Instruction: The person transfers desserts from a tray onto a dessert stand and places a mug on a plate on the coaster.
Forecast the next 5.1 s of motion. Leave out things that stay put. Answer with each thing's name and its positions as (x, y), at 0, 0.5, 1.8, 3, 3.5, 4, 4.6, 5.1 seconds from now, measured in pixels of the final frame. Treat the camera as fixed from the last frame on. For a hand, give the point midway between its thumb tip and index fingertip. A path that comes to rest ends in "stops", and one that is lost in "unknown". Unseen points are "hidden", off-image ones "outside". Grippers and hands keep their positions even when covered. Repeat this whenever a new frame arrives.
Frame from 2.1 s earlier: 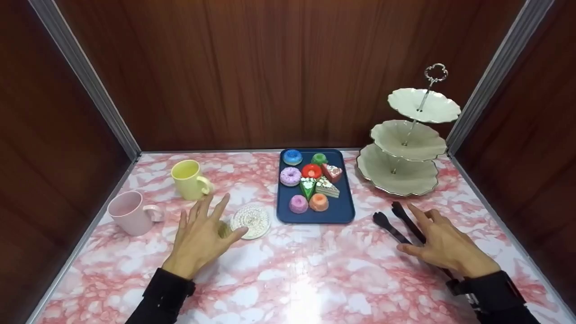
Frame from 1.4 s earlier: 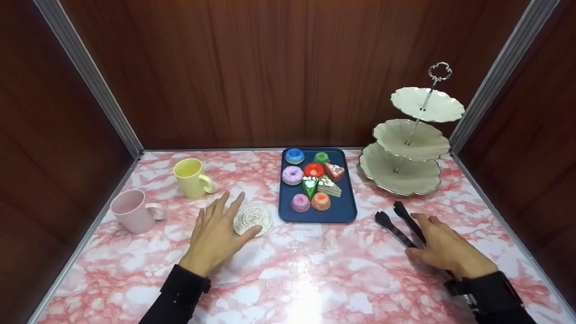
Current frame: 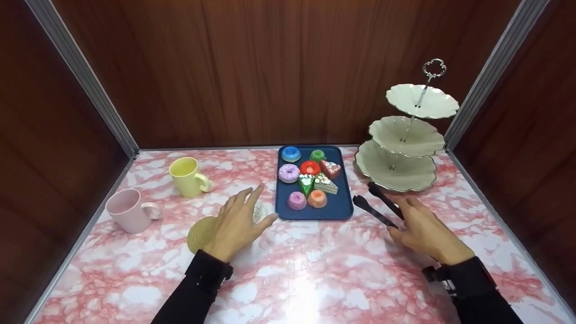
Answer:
black tongs: (389, 216) (378, 208) (348, 203) (346, 205) (347, 203) (348, 203) (348, 201) (355, 195)
left hand: (273, 197) (280, 195) (281, 192) (282, 200) (282, 199) (283, 204) stops
right hand: (392, 210) (385, 208) (359, 205) (358, 208) (363, 205) (364, 205) (365, 203) (371, 197)

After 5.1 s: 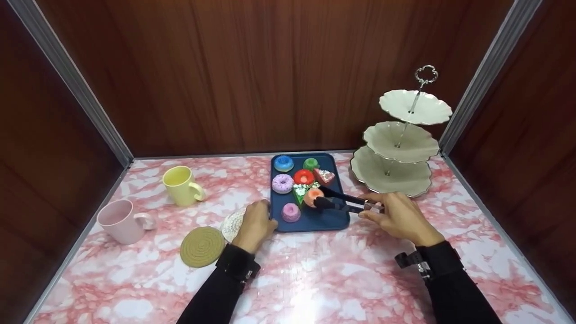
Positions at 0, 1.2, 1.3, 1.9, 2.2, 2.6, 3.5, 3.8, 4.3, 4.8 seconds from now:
black tongs: (349, 203) (364, 188) (367, 187) (384, 178) (389, 175) (387, 174) (386, 174) (377, 170) (360, 177) (351, 173)
small orange cake: (313, 197) (332, 176) (335, 174) (359, 164) (369, 161) stops
right hand: (365, 205) (379, 192) (381, 191) (398, 185) (402, 183) (400, 184) (400, 185) (391, 186) (374, 188) (365, 183)

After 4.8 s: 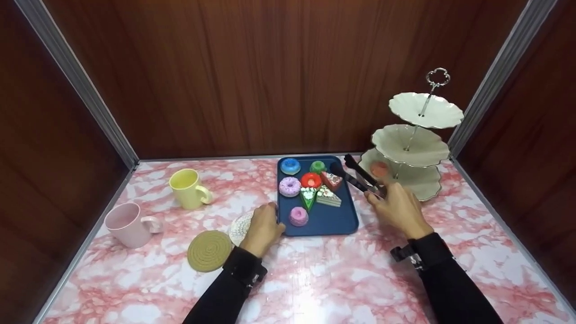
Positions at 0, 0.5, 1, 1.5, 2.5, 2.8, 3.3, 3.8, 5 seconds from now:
black tongs: (360, 176) (343, 169) (335, 170) (333, 169) (333, 170) (333, 170) (335, 168) (342, 168) (381, 179)
small green cake: (318, 167) (318, 167) (318, 167) (318, 167) (318, 164) (319, 164) (321, 160) (328, 158) (364, 165)
right hand: (374, 186) (357, 174) (349, 173) (348, 172) (346, 175) (346, 176) (349, 175) (358, 176) (398, 188)

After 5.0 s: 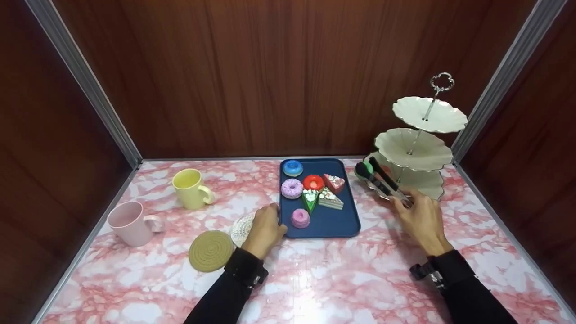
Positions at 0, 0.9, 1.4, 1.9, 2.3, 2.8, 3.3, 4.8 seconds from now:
black tongs: (383, 183) (408, 188) (421, 189) (422, 190) (428, 190) (428, 187) (422, 181) (422, 188)
small green cake: (367, 168) (392, 174) (405, 176) (407, 178) (409, 182) (412, 177) (407, 174) (407, 174)
right hand: (400, 192) (424, 201) (437, 202) (440, 201) (445, 202) (442, 195) (434, 185) (438, 200)

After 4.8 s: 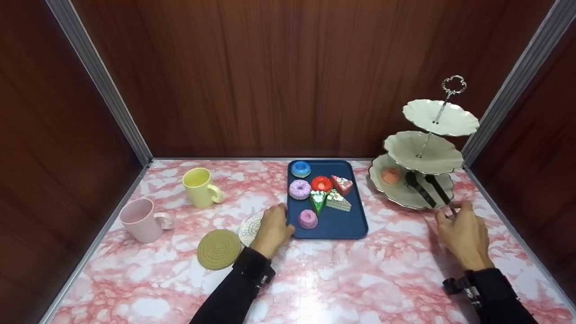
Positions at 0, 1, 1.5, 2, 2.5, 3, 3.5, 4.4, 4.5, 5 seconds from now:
black tongs: (431, 192) (392, 196) (363, 212) (348, 223) (341, 230) (336, 227) (337, 227) (340, 227) (341, 227) (348, 220)
small pink cake: (308, 219) (308, 219) (308, 219) (308, 219) (308, 219) (307, 218) (307, 218) (307, 217) (307, 216) (315, 208)
right hand: (448, 204) (411, 209) (385, 221) (370, 232) (362, 238) (356, 236) (355, 238) (358, 236) (359, 235) (367, 228)

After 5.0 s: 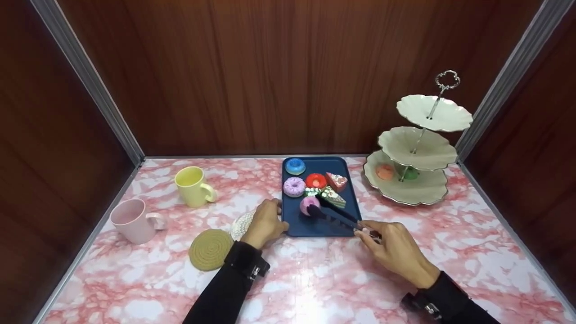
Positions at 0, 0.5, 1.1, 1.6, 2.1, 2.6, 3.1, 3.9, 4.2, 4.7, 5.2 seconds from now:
black tongs: (343, 218) (355, 210) (378, 205) (398, 200) (416, 196) (424, 197) (426, 199) (426, 198) (424, 196) (403, 197) (375, 211)
small pink cake: (310, 205) (323, 195) (348, 188) (370, 183) (392, 179) (400, 182) (403, 185) stops
right hand: (362, 225) (375, 220) (397, 215) (416, 213) (432, 213) (438, 211) (441, 213) (443, 210) (440, 209) (420, 211) (393, 219)

